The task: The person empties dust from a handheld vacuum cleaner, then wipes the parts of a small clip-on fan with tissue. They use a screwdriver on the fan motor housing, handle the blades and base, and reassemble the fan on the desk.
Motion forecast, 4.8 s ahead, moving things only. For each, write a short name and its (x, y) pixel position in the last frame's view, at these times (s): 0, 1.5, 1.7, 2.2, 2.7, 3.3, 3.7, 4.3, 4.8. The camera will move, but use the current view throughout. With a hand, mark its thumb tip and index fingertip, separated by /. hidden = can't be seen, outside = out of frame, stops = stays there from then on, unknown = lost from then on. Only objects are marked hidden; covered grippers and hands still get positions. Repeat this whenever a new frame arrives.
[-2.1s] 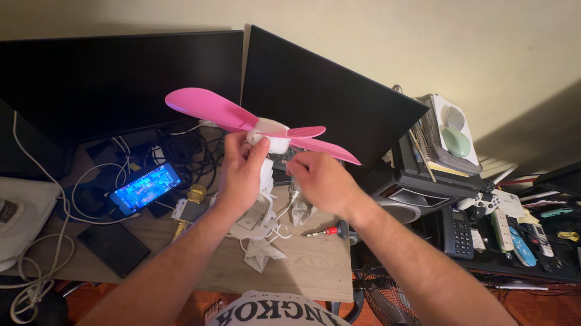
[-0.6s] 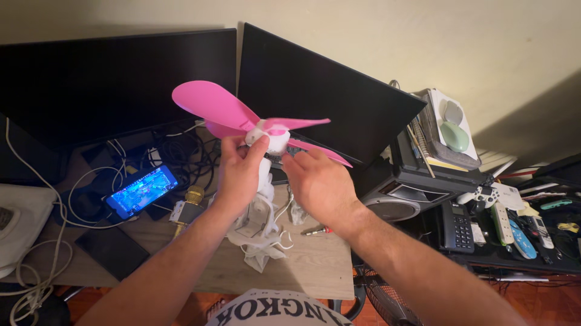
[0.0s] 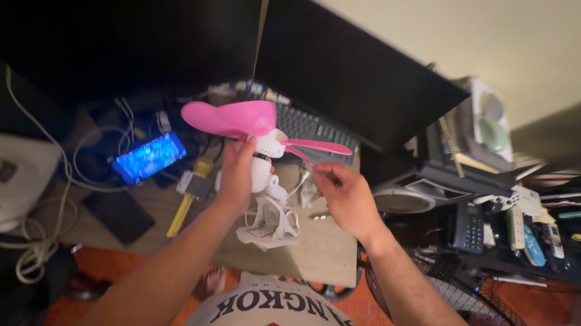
small white clip-on fan with pink blades: (262, 161) (268, 197) (269, 198) (278, 195) (281, 192) (281, 192) (282, 191) stops
red and black screwdriver: (324, 216) (324, 216) (324, 216) (344, 228) (316, 194) (318, 193) (320, 193) (319, 190) (313, 189)
long thin metal screwdriver bit: (309, 167) (308, 228) (312, 231) stops
left hand: (252, 138)/(255, 141) (259, 189)/(256, 187) (259, 191)/(256, 188) (268, 192)/(267, 190) (274, 188)/(273, 187) (277, 187)/(275, 188) (277, 186)/(275, 188) (280, 185)/(285, 189) (283, 184)/(288, 190)
right hand: (316, 179)/(313, 171) (314, 236)/(313, 232) (343, 218)/(360, 206) (351, 223)/(358, 221) (323, 194)/(336, 186) (328, 186)/(339, 183) (330, 188)/(340, 185) (326, 185)/(333, 182) (321, 200)/(322, 185)

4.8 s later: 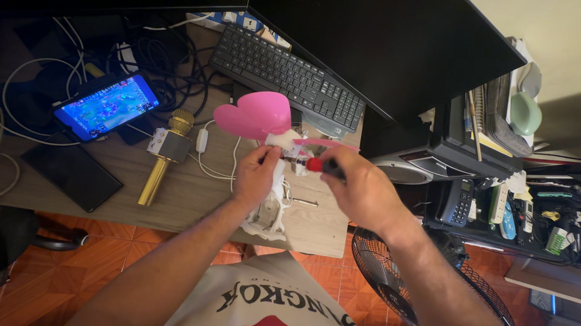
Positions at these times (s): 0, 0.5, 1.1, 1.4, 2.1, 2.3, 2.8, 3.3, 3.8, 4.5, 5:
small white clip-on fan with pink blades: (280, 157) (279, 156) (285, 158) (298, 154) (318, 127) (326, 121) (336, 119) (316, 113) (315, 117) stops
red and black screwdriver: (315, 165) (321, 165) (335, 174) (353, 181) (390, 188) (408, 189) (405, 193) (414, 175) (399, 162) stops
left hand: (278, 150)/(282, 157) (280, 153)/(282, 159) (290, 159)/(290, 158) (306, 165)/(305, 157) (332, 152)/(332, 136) (340, 149)/(340, 130) (345, 142)/(342, 133) (328, 137)/(314, 114) stops
right hand: (323, 179)/(326, 161) (327, 178)/(334, 156) (333, 181)/(338, 170) (365, 174)/(355, 177) (382, 199)/(398, 188) (393, 197)/(433, 188) (392, 203)/(412, 187) (406, 191)/(434, 173) (392, 175)/(417, 159) (399, 172)/(416, 161) (397, 170)/(413, 159)

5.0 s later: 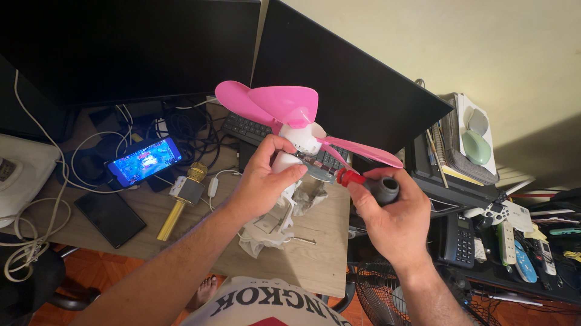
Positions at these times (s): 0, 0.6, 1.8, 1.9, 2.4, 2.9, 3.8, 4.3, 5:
small white clip-on fan with pink blades: (292, 155) (287, 154) (274, 183) (277, 186) (278, 188) (278, 185) (273, 186) (284, 184) (289, 193)
red and black screwdriver: (351, 178) (333, 177) (310, 205) (311, 209) (304, 211) (305, 204) (301, 202) (300, 203) (299, 210)
left hand: (304, 170)/(293, 155) (296, 169)/(284, 153) (281, 195)/(277, 186) (281, 199)/(278, 192) (279, 203)/(277, 195) (280, 200)/(278, 192) (274, 197)/(265, 181) (285, 198)/(276, 180) (287, 205)/(283, 187)
right hand: (352, 186)/(366, 179) (352, 200)/(335, 178) (309, 217)/(308, 198) (315, 212)/(312, 212) (308, 219)/(305, 204) (314, 215)/(307, 203) (302, 212)/(305, 200) (309, 228)/(306, 197) (298, 217)/(302, 209)

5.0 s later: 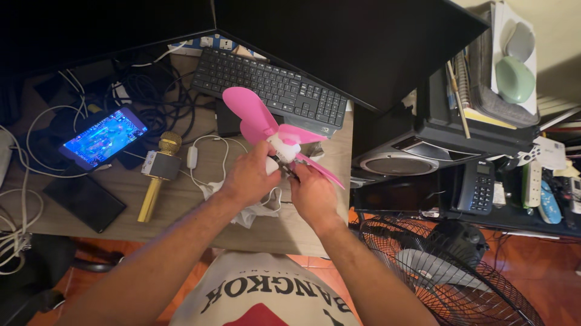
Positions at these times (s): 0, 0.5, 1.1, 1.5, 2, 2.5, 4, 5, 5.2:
red and black screwdriver: (291, 174) (284, 171) (278, 200) (278, 197) (285, 194) (297, 197) (294, 169) (291, 167) (290, 166)
left hand: (276, 170)/(270, 151) (276, 173)/(269, 152) (272, 170)/(263, 148) (282, 176)/(267, 150) (281, 179)/(263, 149) (289, 183)/(276, 159) (270, 144)/(268, 150) stops
right hand: (290, 181)/(295, 172) (282, 174)/(284, 169) (278, 162)/(277, 164) (286, 162)/(282, 157) (286, 157)/(281, 158) (298, 160)/(289, 162) (295, 176)/(296, 181) stops

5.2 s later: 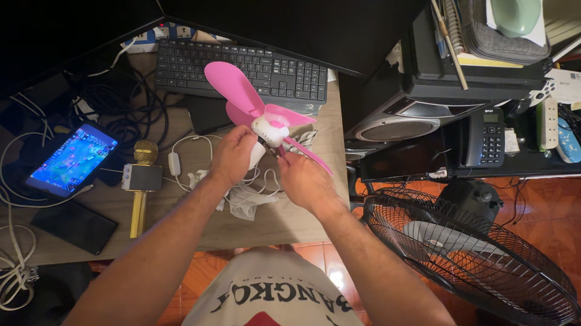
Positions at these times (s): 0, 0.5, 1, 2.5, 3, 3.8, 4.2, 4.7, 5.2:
small white clip-on fan with pink blades: (261, 141) (263, 143) (262, 141) (257, 149) (257, 152) (240, 143) (215, 139) (175, 140) (154, 157)
red and black screwdriver: (276, 154) (276, 155) (276, 154) (276, 196) (266, 191) (277, 191) (311, 188) (305, 186) (268, 152)
left hand: (253, 135)/(254, 140) (253, 135)/(254, 140) (252, 135)/(254, 140) (248, 142)/(248, 146) (254, 153)/(248, 151) (244, 156)/(233, 139) (218, 151)/(211, 138) (176, 149)/(177, 136) (140, 158)/(154, 146)
right hand: (281, 161)/(287, 166) (282, 161)/(287, 167) (280, 164)/(288, 162) (267, 156)/(270, 163) (267, 150)/(265, 151) (268, 157)/(266, 151) (295, 150)/(295, 152) (292, 154)/(292, 147) (225, 148)/(222, 139)

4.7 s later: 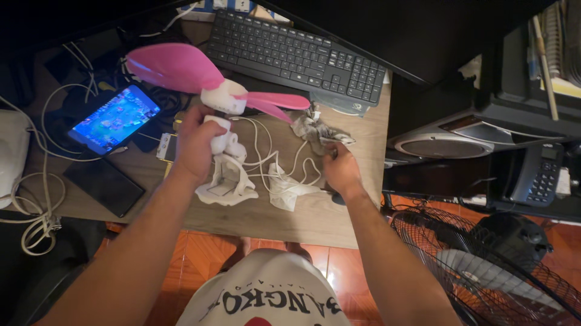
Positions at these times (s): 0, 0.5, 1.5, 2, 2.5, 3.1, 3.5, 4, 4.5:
small white clip-on fan with pink blades: (219, 118) (198, 132) (193, 128) (240, 117) (272, 132) (280, 136) (284, 134) (290, 151) (285, 137)
red and black screwdriver: (335, 188) (304, 146) (257, 128) (354, 180) (353, 184) (341, 229) (326, 236) (337, 176) (346, 187)
left hand: (220, 127)/(221, 114) (184, 130)/(198, 121) (175, 125)/(199, 118) (228, 115)/(245, 111) (285, 151)/(269, 131) (295, 155)/(274, 136) (295, 152)/(284, 139) (293, 166)/(302, 153) (298, 149)/(302, 126)
right hand: (328, 153)/(328, 146) (261, 134)/(260, 124) (254, 129)/(254, 125) (336, 152)/(342, 153) (335, 153)/(338, 154) (341, 188)/(333, 182) (310, 250)/(310, 214) (330, 198)/(335, 162) (350, 213)/(364, 176)

